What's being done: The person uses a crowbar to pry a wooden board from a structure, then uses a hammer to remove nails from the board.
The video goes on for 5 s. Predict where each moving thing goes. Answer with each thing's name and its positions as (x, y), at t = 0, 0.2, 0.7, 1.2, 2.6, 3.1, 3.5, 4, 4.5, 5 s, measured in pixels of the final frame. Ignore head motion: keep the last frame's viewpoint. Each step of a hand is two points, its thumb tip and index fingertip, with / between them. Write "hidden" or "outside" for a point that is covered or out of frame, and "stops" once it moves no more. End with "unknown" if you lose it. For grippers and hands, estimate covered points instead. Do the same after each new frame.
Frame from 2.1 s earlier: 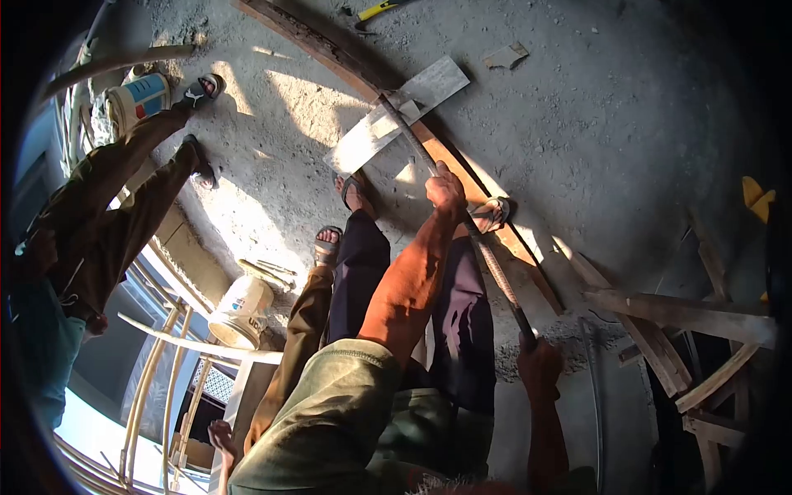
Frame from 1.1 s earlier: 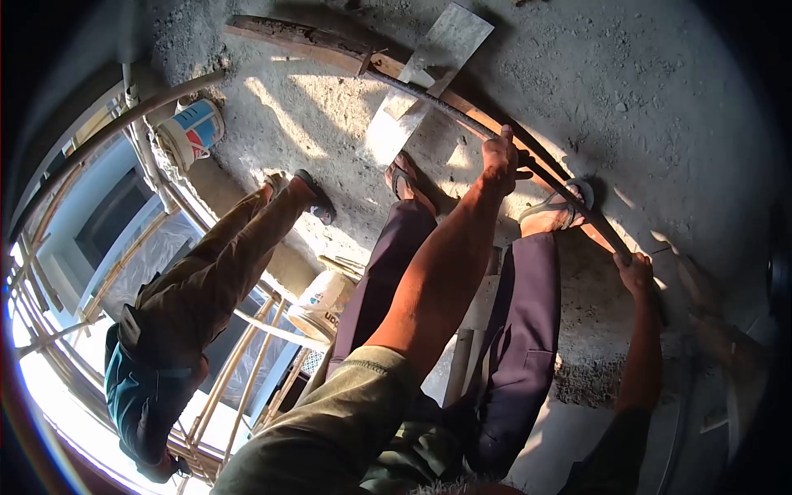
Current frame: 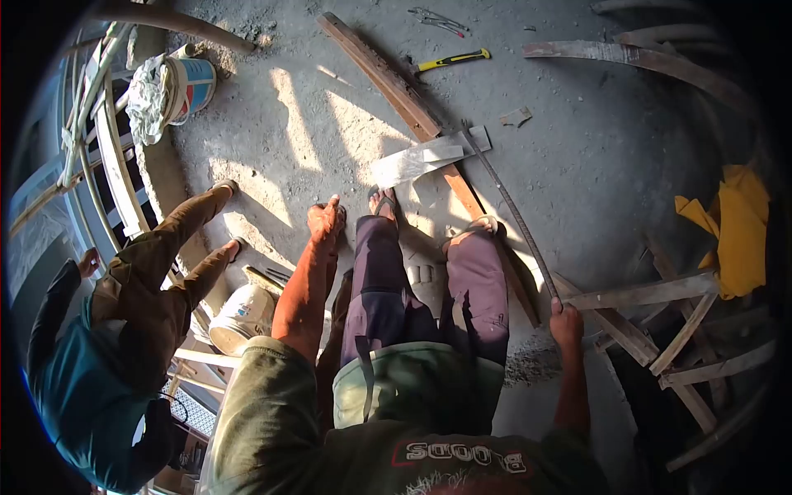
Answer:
steel rebar crowbar: (514, 210) (510, 194) (524, 188) (511, 172) (513, 148) (503, 138) (495, 143) (489, 158) (482, 187) (493, 242)
short broken board with nails: (386, 77) (386, 77) (386, 77) (373, 71) (272, 30) (245, 2) outside outside stops
left hand: (337, 192)/(337, 205) (299, 205)/(299, 214) (319, 164)/(317, 176) (441, 120)/(440, 109) (278, 1)/(279, 16) outside outside (303, 23)/(288, 30) (396, 137)/(382, 138) (350, 56)/(332, 58)
right hand: (554, 297)/(560, 311) (544, 266)/(550, 277) (552, 252)/(550, 270) (562, 263)/(561, 262) (550, 236)/(555, 247) (543, 212)/(548, 229) (530, 217)/(535, 237) (513, 236)/(516, 256) (492, 261)/(487, 273) (466, 328)/(456, 336)

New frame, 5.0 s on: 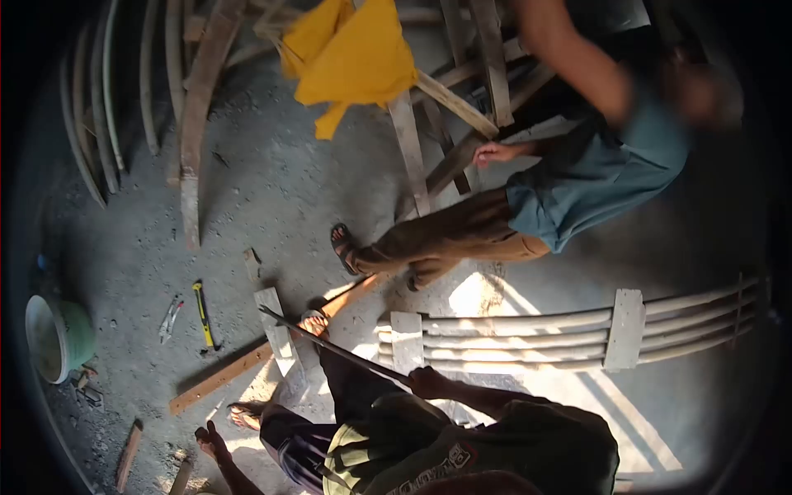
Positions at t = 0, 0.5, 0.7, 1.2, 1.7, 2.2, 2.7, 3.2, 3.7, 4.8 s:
steel rebar crowbar: (340, 351) (324, 363) (328, 369) (315, 352) (277, 381) (247, 403) (237, 411) (238, 394) (243, 385) (272, 356)
left hand: (207, 419)/(209, 431) (247, 475)/(247, 481) (256, 486)/(256, 492) (256, 478)/(258, 491) (289, 487)/(286, 494) outside outside outside (269, 479)/(269, 483) (267, 405)/(263, 411)
right hand: (402, 378)/(412, 380) (388, 386)/(401, 386) (386, 387)/(403, 392) (393, 361)/(405, 361) (333, 370)/(344, 361) (289, 397)/(302, 386) (278, 412)/(288, 401) (285, 391)/(291, 384) (285, 378)/(295, 370) (313, 332)/(316, 328)

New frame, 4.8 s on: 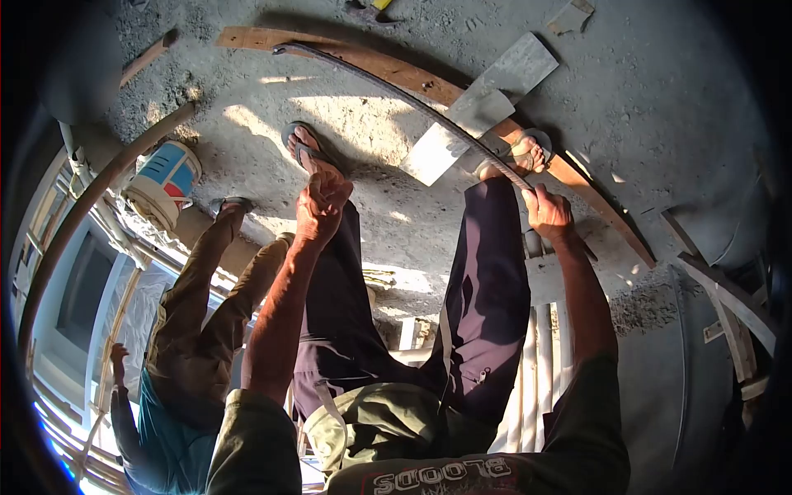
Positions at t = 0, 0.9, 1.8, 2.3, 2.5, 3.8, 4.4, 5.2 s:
steel rebar crowbar: (443, 121) (423, 132) (340, 168) (411, 192) (457, 216) hidden (549, 142) (399, 145)
long plastering float with wooden handle: (480, 109) (484, 109) (364, 87) (443, 173) (443, 168) hidden (446, 143) (446, 143)
small wooden block: (569, 17) (569, 17) (569, 17) (569, 17) (569, 17) hidden (338, 75) (340, 57)
left hand: (346, 181)/(331, 174) (467, 129)/(461, 119) (331, 114)/(324, 96) (420, 185)/(425, 170) (421, 188)/(423, 172) unknown
right hand: (528, 187)/(536, 187) (518, 251)/(535, 260) (372, 355)/(396, 377) (480, 308)/(497, 317) (523, 334)/(534, 345) unknown

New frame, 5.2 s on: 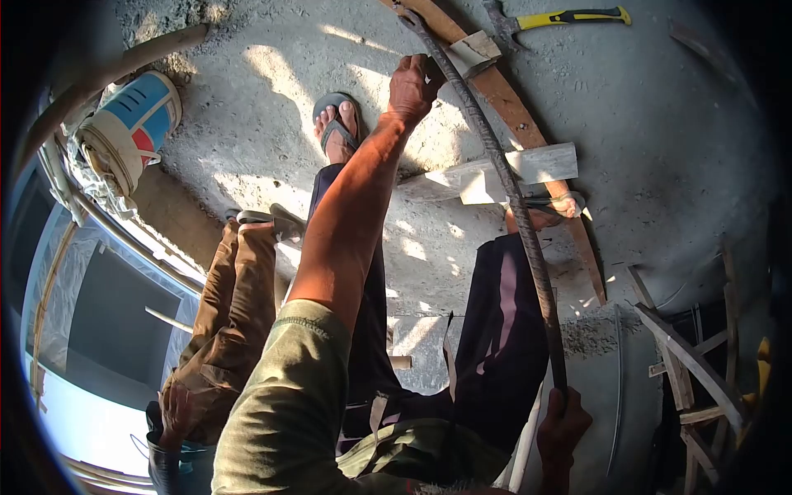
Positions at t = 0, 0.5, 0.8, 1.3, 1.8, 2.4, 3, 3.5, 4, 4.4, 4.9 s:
steel rebar crowbar: (514, 192) (527, 198) (517, 174) (535, 200) (541, 163) (526, 152) (515, 124) (533, 178) (552, 204) (537, 199) (531, 219)
long plastering float with wooden handle: (489, 177) (489, 177) (489, 177) (489, 177) (489, 177) (489, 177) (489, 177) (489, 177) (489, 177) (496, 171) (508, 115)
small wooden block: (468, 56) (446, 24) (446, 22) (439, 8) (441, 11) (438, 7) (441, 7) (444, 22) (414, 131) stops
left hand: (445, 73)/(436, 69) (428, 42)/(420, 42) (432, 45)/(427, 43) (426, 35)/(422, 36) (430, 35)/(413, 32) (434, 35)/(416, 31) (442, 38)/(424, 30) (425, 47)/(421, 44) (412, 157)/(393, 130) (474, 192)/(471, 182) (481, 158)/(479, 130)
right hand: (557, 388)/(560, 389) (574, 381)/(579, 381) (570, 321)/(572, 328) (581, 394)/(586, 405) (601, 355)/(603, 366) (592, 254)/(598, 259) (587, 214)/(590, 215) (598, 312)/(602, 314) (606, 337)/(610, 343) (594, 350)/(599, 358) (576, 395)/(575, 400)

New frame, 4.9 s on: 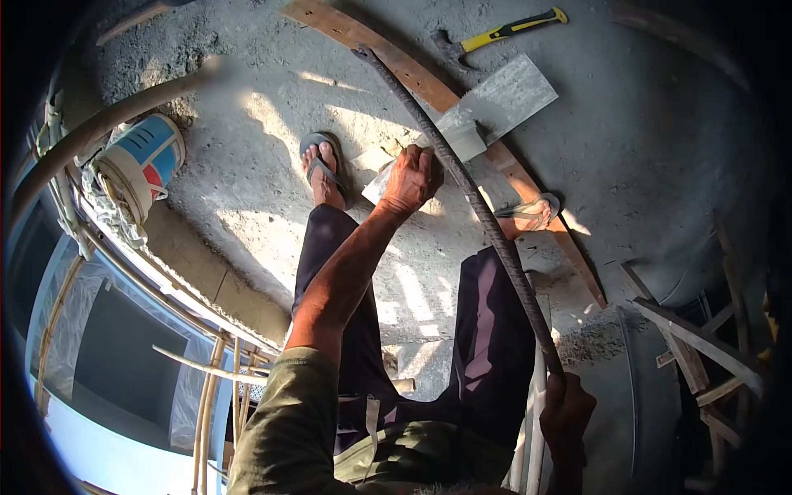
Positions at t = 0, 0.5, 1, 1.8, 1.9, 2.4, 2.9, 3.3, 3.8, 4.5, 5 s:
steel rebar crowbar: (483, 213) (485, 213) (500, 213) (492, 187) (475, 167) (491, 209) (571, 261) (573, 289) (570, 294) (553, 308) (543, 313)
long plastering float with wooden handle: (460, 130) (403, 72) (402, 73) (405, 71) (405, 71) (412, 70) (385, 83) (272, 291) (306, 313) (298, 334) (298, 326)
left hand: (438, 170)/(432, 146) (401, 96)/(389, 92) (389, 90)/(380, 85) (451, 122)/(444, 137) (469, 125)/(466, 137) (401, 102)/(371, 81) (368, 120)/(338, 107) (270, 315)/(241, 308) (305, 332)/(288, 329) (302, 349)/(287, 347) (300, 344)/(286, 341)
right hand: (554, 373)/(557, 380) (558, 396)/(562, 401) (576, 411)/(582, 417) (553, 287)/(564, 292) (552, 264)/(561, 268) (562, 313)/(562, 317) (566, 363)/(560, 374) (583, 384)/(583, 391) (595, 385)/(597, 392) (575, 400)/(580, 406) (565, 406)/(569, 410)

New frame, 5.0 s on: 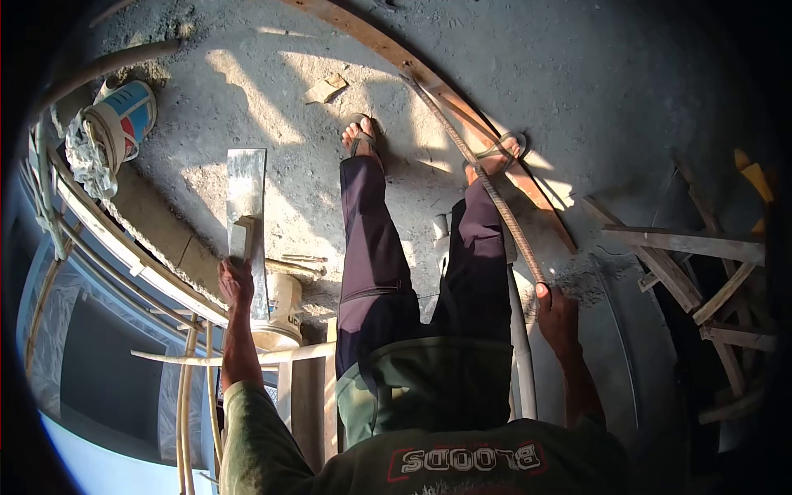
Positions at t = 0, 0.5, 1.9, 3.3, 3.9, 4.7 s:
steel rebar crowbar: (486, 182) (515, 184) (499, 170) (498, 163) (514, 178) (511, 166)
long plastering float with wooden handle: (245, 233) (291, 210) (269, 243) (280, 228) (299, 204) (392, 156)
left hand: (249, 258)/(236, 257) (287, 237)/(276, 237) (272, 268)/(258, 269) (279, 254)/(265, 251) (283, 234)/(266, 224) (360, 182)/(354, 161)
right hand: (541, 285)/(547, 297) (564, 266)/(570, 277) (555, 270)/(566, 283) (552, 253)/(564, 263) (542, 216)/(548, 217) (555, 215)/(561, 220)

